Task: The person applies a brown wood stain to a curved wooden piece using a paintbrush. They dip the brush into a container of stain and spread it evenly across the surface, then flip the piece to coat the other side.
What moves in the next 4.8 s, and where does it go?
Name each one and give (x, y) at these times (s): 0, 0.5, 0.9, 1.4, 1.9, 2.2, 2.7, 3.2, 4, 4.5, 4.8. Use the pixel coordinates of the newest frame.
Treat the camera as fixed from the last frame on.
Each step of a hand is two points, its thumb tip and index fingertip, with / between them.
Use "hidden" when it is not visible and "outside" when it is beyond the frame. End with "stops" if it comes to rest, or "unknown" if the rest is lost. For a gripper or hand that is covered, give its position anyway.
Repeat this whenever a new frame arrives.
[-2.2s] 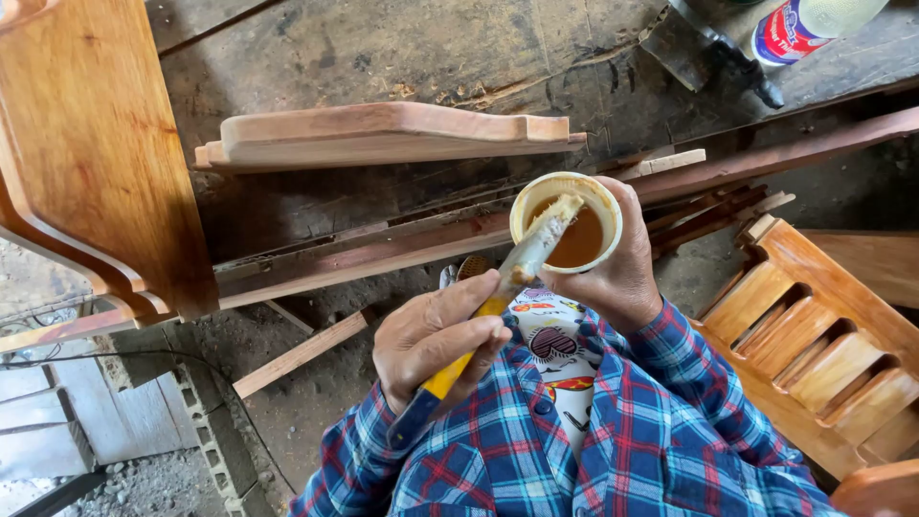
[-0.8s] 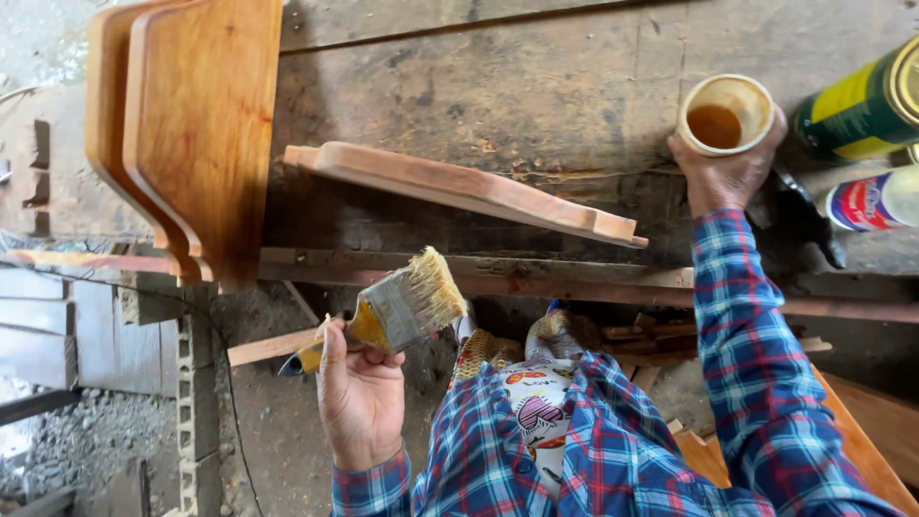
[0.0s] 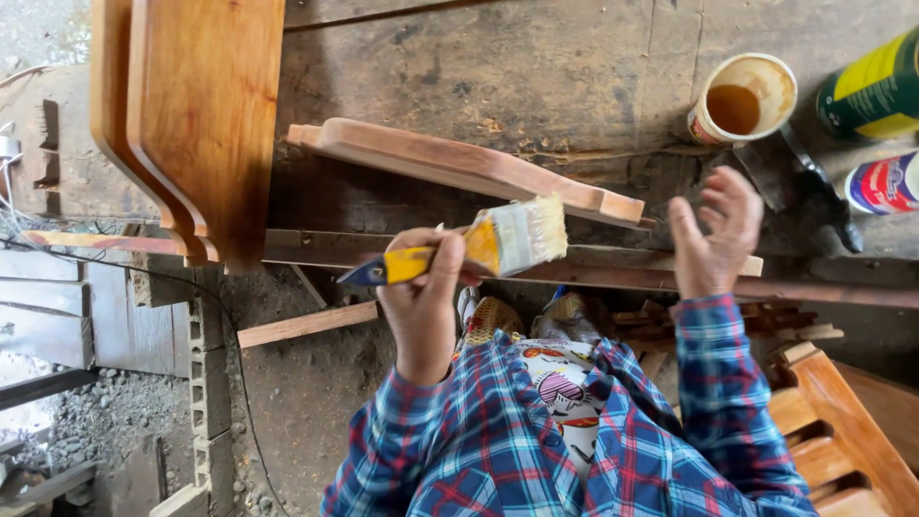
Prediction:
paintbrush with yellow and blue handle: (467, 248) (553, 193) (559, 186) (568, 179) (568, 187) (509, 160) (455, 142) (485, 151) (639, 191) (647, 196) (619, 199)
curved wooden panel: (467, 169) (471, 167) (475, 170) (480, 169) (482, 169) (503, 177) (478, 172) (509, 181) (485, 171) stops
left hand: (452, 243)/(450, 243) (572, 178)/(560, 177) (580, 169)/(572, 165) (590, 169)/(589, 160) (590, 175)/(591, 173) (539, 138)/(531, 135) (467, 116)/(473, 111) (514, 127)/(507, 133) (661, 186)/(651, 194) (672, 191)/(665, 191) (631, 184)/(626, 192)
right hand: (676, 201)/(716, 172) (638, 232)/(648, 214) (639, 231)/(647, 216) (641, 230)/(648, 216) (644, 230)/(651, 238) (643, 229)/(650, 237) (643, 228)/(645, 228) (645, 227)/(646, 234) (642, 229)/(646, 216) stops

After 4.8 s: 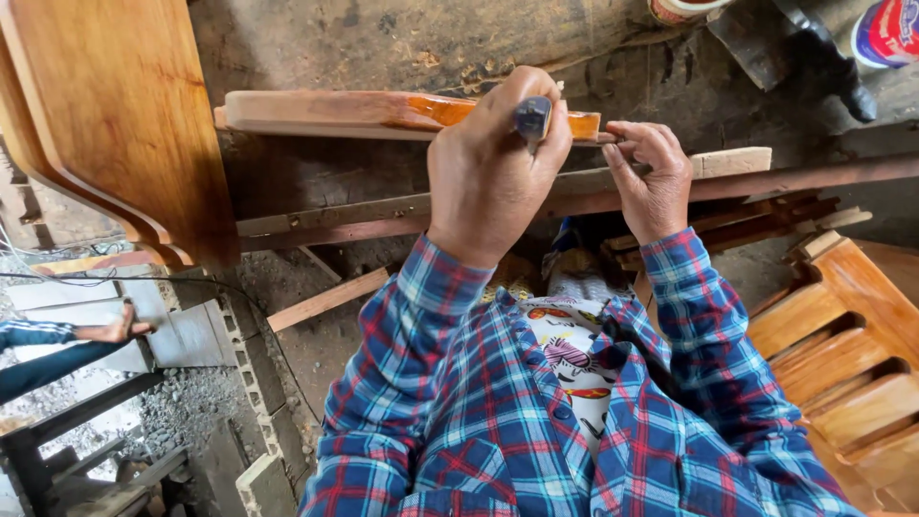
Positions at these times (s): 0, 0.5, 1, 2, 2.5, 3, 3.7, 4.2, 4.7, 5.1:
paintbrush with yellow and blue handle: (540, 118) (554, 128) (531, 114) (524, 99) (221, 95) (198, 111) (126, 96) (228, 104) (92, 126) (211, 139)
curved wooden panel: (409, 116) (412, 116) (410, 115) (404, 115) (398, 116) (430, 110) (437, 102) (478, 106) (426, 104) (461, 103)
left hand: (551, 97)/(545, 108) (573, 108)/(568, 119) (553, 98)/(543, 105) (529, 96)/(529, 93) (227, 63)/(225, 76) (199, 89)/(187, 94) (133, 74)/(130, 80) (261, 117)/(222, 93) (95, 105)/(98, 107) (225, 127)/(200, 125)
right hand: (609, 143)/(610, 128) (608, 143)/(611, 129) (608, 143)/(611, 133) (610, 141)/(612, 140) (612, 140)/(614, 133) (618, 139)/(624, 123) (626, 137)/(632, 120) stops

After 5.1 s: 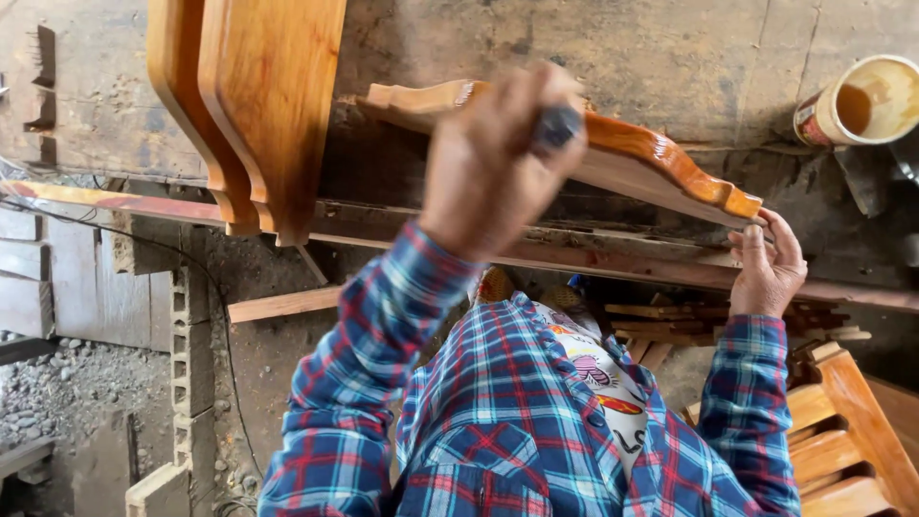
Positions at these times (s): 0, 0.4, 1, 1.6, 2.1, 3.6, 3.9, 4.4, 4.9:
paintbrush with yellow and blue handle: (554, 126) (669, 143) (774, 195) (786, 203) (672, 142) (311, 54) (329, 50) (350, 50) (311, 57)
curved wooden panel: (592, 152) (520, 125) (552, 139) (560, 144) (594, 156) (583, 140) (588, 141) (594, 142) (586, 135)
left hand: (572, 119)/(564, 111) (711, 135)/(707, 144) (821, 187)/(800, 190) (782, 226)/(791, 197) (708, 128)/(689, 137) (321, 38)/(316, 44) (349, 45)/(320, 33) (349, 26)/(355, 26) (318, 41)/(313, 64)

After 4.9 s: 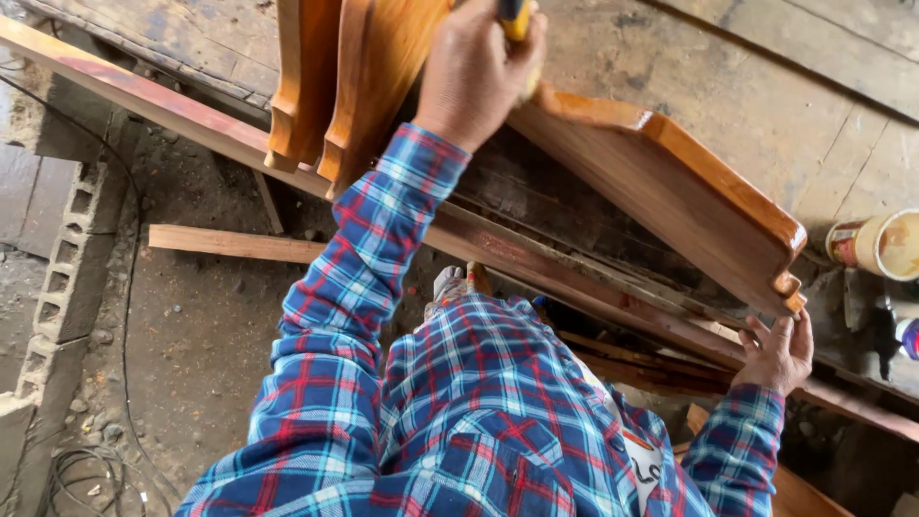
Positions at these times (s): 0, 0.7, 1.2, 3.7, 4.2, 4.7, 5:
paintbrush with yellow and blue handle: (517, 29) (526, 56) (550, 55) hidden (500, 47) (513, 37) (551, 57)
left hand: (536, 16)/(514, 36) (541, 32)/(532, 36) (570, 56)/(558, 53) unknown

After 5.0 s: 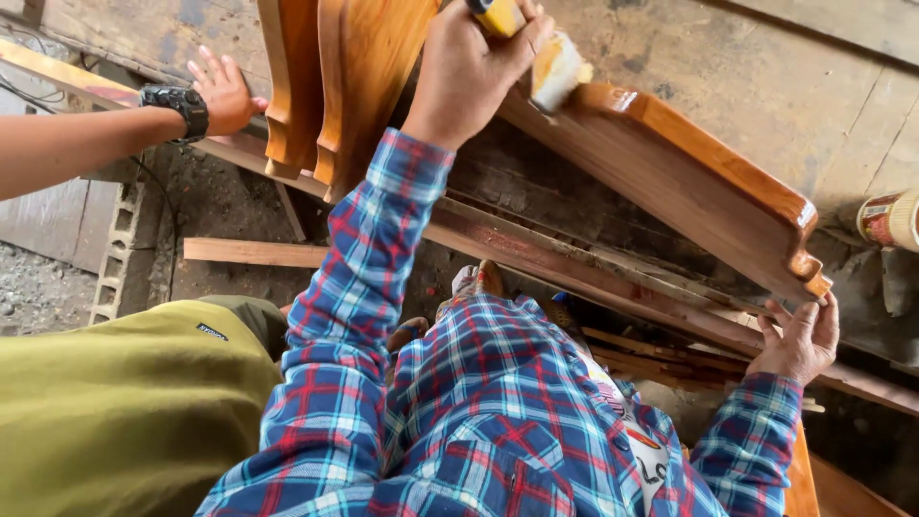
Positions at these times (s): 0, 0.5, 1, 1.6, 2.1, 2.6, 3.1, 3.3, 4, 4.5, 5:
paintbrush with yellow and blue handle: (523, 37) (622, 33) (476, 14) (659, 97) (904, 258) (717, 69) outside outside outside (906, 244) (708, 137)
curved wooden panel: (658, 169) (657, 178) (647, 158) (656, 171) (623, 141) (640, 156) (647, 160) (652, 168) (665, 182) (655, 180) (627, 161)
left hand: (544, 16)/(524, 39) (648, 39)/(630, 46) outside/(455, 22) (656, 101)/(663, 74) (871, 257)/outside (766, 55)/(733, 65) outside outside outside outside (750, 118)/(723, 111)
right hand: (810, 301)/(823, 291) (809, 301)/(821, 289) (808, 299)/(819, 286) (807, 298)/(817, 284) (803, 291)/(810, 280) (796, 289)/(803, 278) stops

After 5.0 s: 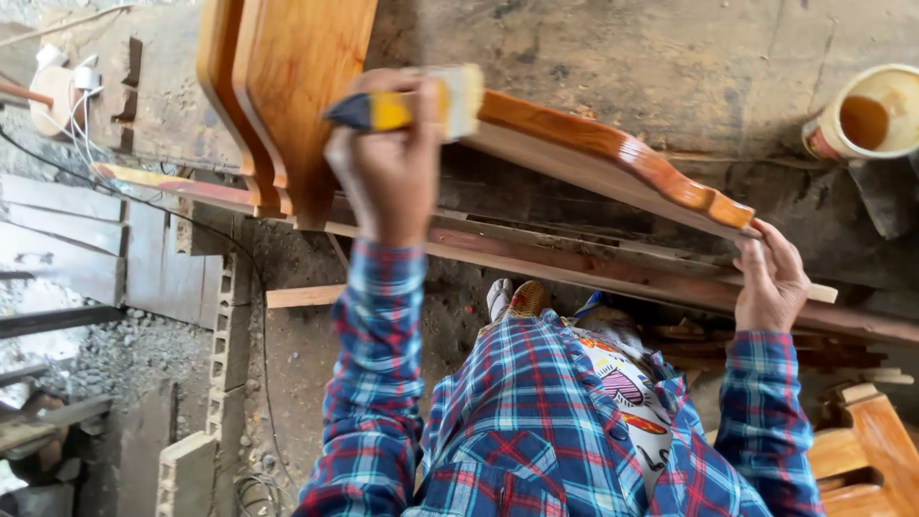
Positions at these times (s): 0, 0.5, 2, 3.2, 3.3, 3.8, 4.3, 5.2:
paintbrush with yellow and blue handle: (409, 108) (463, 108) (361, 61) (663, 158) (733, 181) (734, 175) (821, 191) (362, 156)
curved wooden panel: (553, 146) (590, 154) (596, 155) (561, 145) (555, 144) (564, 150) (572, 156) (561, 157)
left hand: (424, 85)/(421, 86) (480, 111)/(473, 96) (381, 55)/(373, 53) (695, 139)/(686, 148) (772, 175)/(755, 183) (750, 170)/(732, 181) (840, 194)/(826, 194) (363, 139)/(366, 132)
right hand: (751, 239)/(759, 223) (773, 233)/(766, 226) (771, 234)/(769, 229) (760, 236)/(754, 226) (758, 237)/(753, 226) (756, 239)/(749, 229) (753, 239)/(748, 228) (799, 226)/(761, 234)

